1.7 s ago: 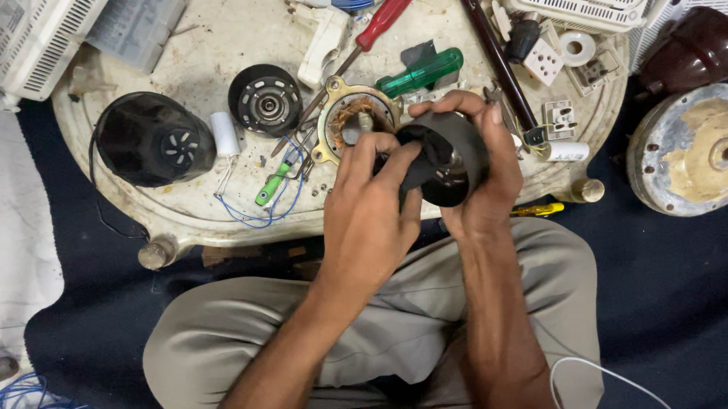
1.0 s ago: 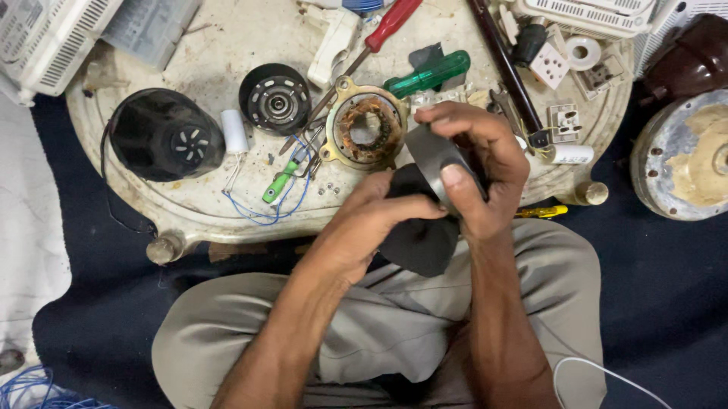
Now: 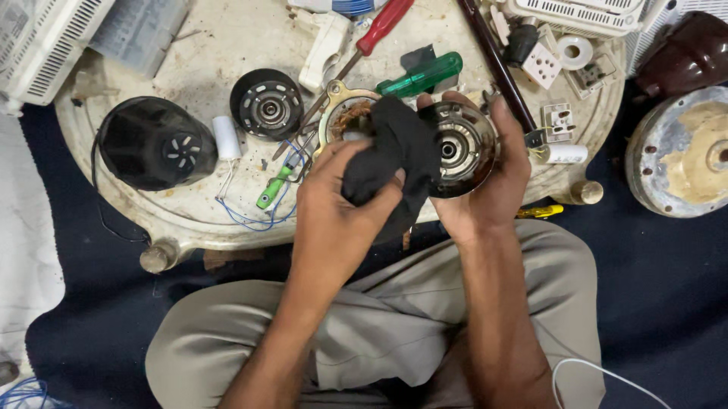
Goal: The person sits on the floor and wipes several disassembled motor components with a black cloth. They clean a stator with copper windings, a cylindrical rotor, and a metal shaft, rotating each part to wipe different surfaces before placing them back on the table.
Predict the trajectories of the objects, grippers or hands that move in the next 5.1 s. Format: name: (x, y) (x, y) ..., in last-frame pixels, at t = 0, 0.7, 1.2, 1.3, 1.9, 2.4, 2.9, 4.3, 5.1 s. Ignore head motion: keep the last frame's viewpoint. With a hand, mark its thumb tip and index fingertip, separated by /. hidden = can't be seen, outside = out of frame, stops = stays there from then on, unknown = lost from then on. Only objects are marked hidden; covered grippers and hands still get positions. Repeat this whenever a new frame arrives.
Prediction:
black cloth: (396, 159) (399, 156) (384, 209) (381, 213) (359, 145) (357, 122) (400, 125) (398, 119) (390, 119)
black metal motor end cover: (455, 150) (445, 148) (448, 170) (444, 163) (443, 127) (417, 150) (437, 162) (431, 181) (412, 180)
left hand: (397, 178)/(385, 148) (405, 171)/(380, 134) (398, 169)/(409, 160) (398, 173)/(404, 156) (336, 127)/(331, 106) (348, 141)/(337, 112) (380, 168)/(387, 132) (394, 175)/(415, 141) (383, 184)/(407, 149)
right hand: (506, 104)/(447, 99) (475, 109)/(452, 94) (391, 199)/(468, 117) (399, 208)/(485, 97) (396, 172)/(485, 84) (389, 212)/(429, 96) (434, 190)/(429, 96) (410, 238)/(417, 101) (401, 235)/(401, 118)

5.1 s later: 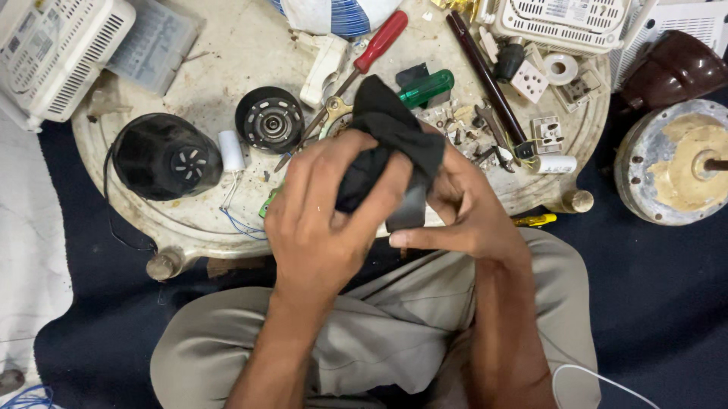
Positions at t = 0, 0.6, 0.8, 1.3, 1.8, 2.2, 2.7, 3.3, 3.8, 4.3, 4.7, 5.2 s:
black cloth: (384, 136) (378, 130) (388, 131) (386, 135) (382, 131) (378, 133) (384, 135) (378, 131) (348, 155) (371, 159) (372, 135) (401, 148)
black metal motor end cover: (407, 193) (405, 184) (403, 192) (399, 195) (398, 191) (395, 191) (401, 190) (394, 187) (407, 177) (404, 166) (388, 193) (428, 166)
left hand: (379, 197)/(400, 164) (373, 181)/(390, 146) (386, 186)/(404, 146) (372, 187)/(400, 145) (364, 178)/(391, 140) (364, 181)/(387, 139) (378, 177)/(390, 142) (374, 185)/(383, 140) (343, 147)/(331, 125) (355, 182)/(364, 143) (351, 177)/(385, 132) (377, 194)/(415, 157)
right hand: (398, 246)/(397, 135) (394, 233)/(406, 126) (385, 247)/(404, 121) (387, 249)/(409, 120) (388, 242)/(404, 116) (392, 245)/(405, 121) (393, 211)/(405, 120) (394, 241)/(399, 127) (402, 237)/(415, 116) (393, 226)/(423, 115) (392, 250)/(407, 126) (418, 181)/(432, 117)

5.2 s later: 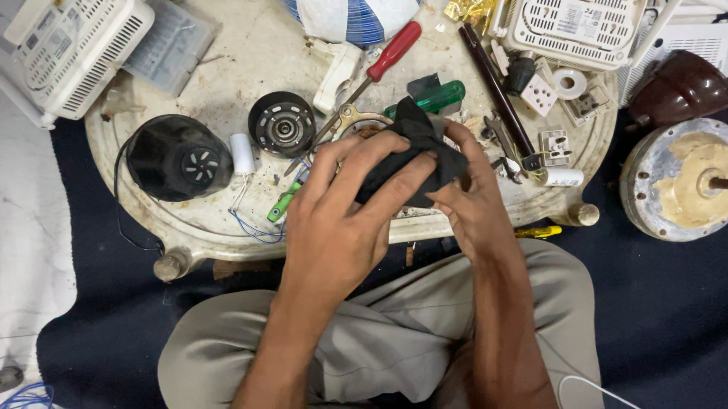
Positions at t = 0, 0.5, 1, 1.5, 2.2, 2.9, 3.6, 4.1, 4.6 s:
black cloth: (412, 152) (394, 142) (405, 156) (383, 136) (341, 142) (389, 141) (391, 139) (355, 140) (351, 150)
black metal motor end cover: (435, 170) (410, 192) (421, 192) (412, 185) (409, 187) (421, 176) (435, 175) (407, 161) (417, 158)
left hand: (387, 197)/(426, 161) (375, 191)/(405, 142) (387, 202)/(416, 160) (374, 171)/(388, 136) (335, 174)/(352, 130) (380, 182)/(407, 141) (390, 183)/(415, 144) (360, 160)/(355, 137) (368, 174)/(362, 141)
right hand: (425, 185)/(439, 123) (388, 240)/(412, 128) (404, 198)/(404, 149) (397, 242)/(408, 139) (388, 253)/(399, 155) (403, 201)/(406, 153) (410, 211)/(417, 146) (389, 214)/(437, 122) (420, 179)/(447, 150)

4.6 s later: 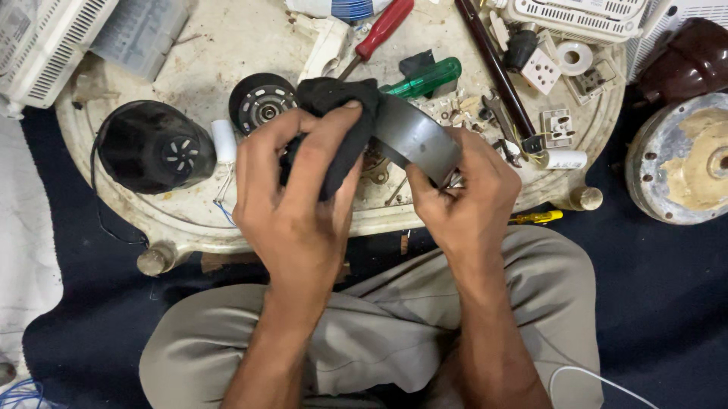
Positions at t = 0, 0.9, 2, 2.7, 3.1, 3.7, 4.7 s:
black cloth: (334, 131) (364, 125) (332, 150) (354, 150) (340, 175) (360, 158) (344, 188)
black metal motor end cover: (412, 139) (422, 140) (385, 152) (401, 166) (397, 174) (400, 178) (433, 161)
left hand: (355, 158)/(345, 120) (375, 172)/(402, 123) (340, 147)/(339, 112) (353, 175)/(363, 137) (355, 159)/(355, 121) (364, 171)/(376, 131) (341, 148)/(333, 120)
right hand: (415, 162)/(444, 130) (429, 165)/(437, 128) (358, 181)/(399, 124) (371, 223)/(403, 121) (369, 247)/(397, 116) (374, 245)/(395, 110) (507, 163)/(413, 126)

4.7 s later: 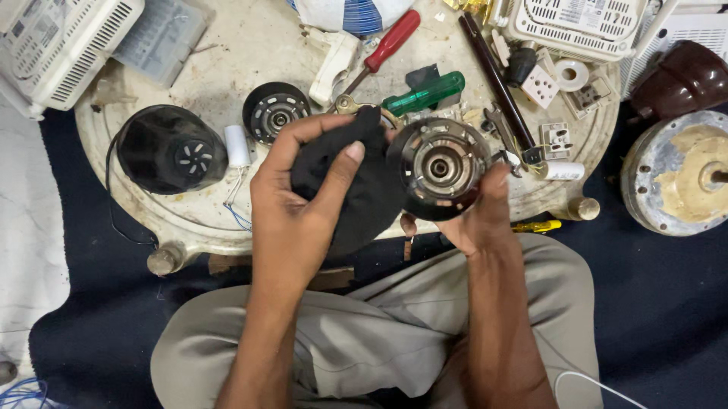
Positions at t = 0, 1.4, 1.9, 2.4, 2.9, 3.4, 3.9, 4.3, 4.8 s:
black cloth: (357, 191) (380, 184) (386, 207) (400, 224) (403, 223) (402, 222) (404, 219) (400, 216) (397, 209)
black metal motor end cover: (439, 168) (445, 132) (449, 131) (431, 142) (489, 131) (508, 114) (494, 104) (487, 103) (487, 103)
left hand: (355, 153)/(348, 127) (362, 150)/(362, 139) (389, 171)/(369, 158) (415, 183)/(390, 162) (413, 193)/(409, 166) (411, 193)/(400, 174) (415, 190)/(407, 171) (406, 190)/(393, 170) (402, 186)/(382, 170)
right hand: (510, 169)/(420, 136) (501, 114)/(452, 104) (501, 117)/(456, 114) (467, 127)/(453, 135) (519, 129)/(496, 142) (519, 128)/(501, 135) (508, 123)/(500, 128) (495, 136)/(502, 129) (460, 168)/(481, 161)

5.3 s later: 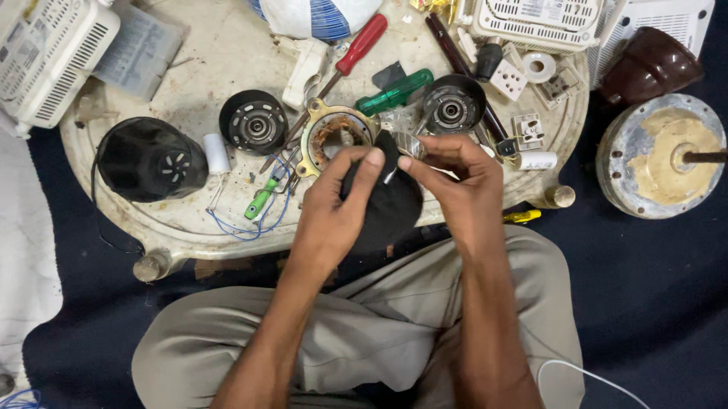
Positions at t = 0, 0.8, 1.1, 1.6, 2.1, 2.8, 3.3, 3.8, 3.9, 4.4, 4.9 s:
black cloth: (384, 199) (380, 210) (379, 169) (378, 211) (356, 200) (369, 137) (368, 186) (369, 194) (369, 198) (350, 194) (347, 196)
metal rotor with shaft: (408, 148) (396, 145) (403, 140) (388, 143) (448, 120) (400, 141) (393, 146) (392, 158) (395, 162) (369, 153) (371, 151)
left hand: (374, 158)/(374, 156) (380, 183)/(374, 164) (378, 178)/(383, 156) (367, 170)/(368, 169) (344, 166)/(327, 155) (366, 168)/(369, 138) (353, 149)/(361, 145) (370, 169)/(363, 135) (369, 174)/(362, 139) (329, 150)/(338, 128) (323, 151)/(332, 125)
right hand: (407, 165)/(421, 146) (419, 155)/(412, 121) (425, 140)/(419, 116) (409, 153)/(402, 111) (487, 114)/(453, 86) (391, 170)/(426, 119) (386, 176)/(416, 134) (378, 185)/(415, 124) (382, 192)/(400, 137) (398, 188)/(408, 165) (403, 166)/(400, 181)

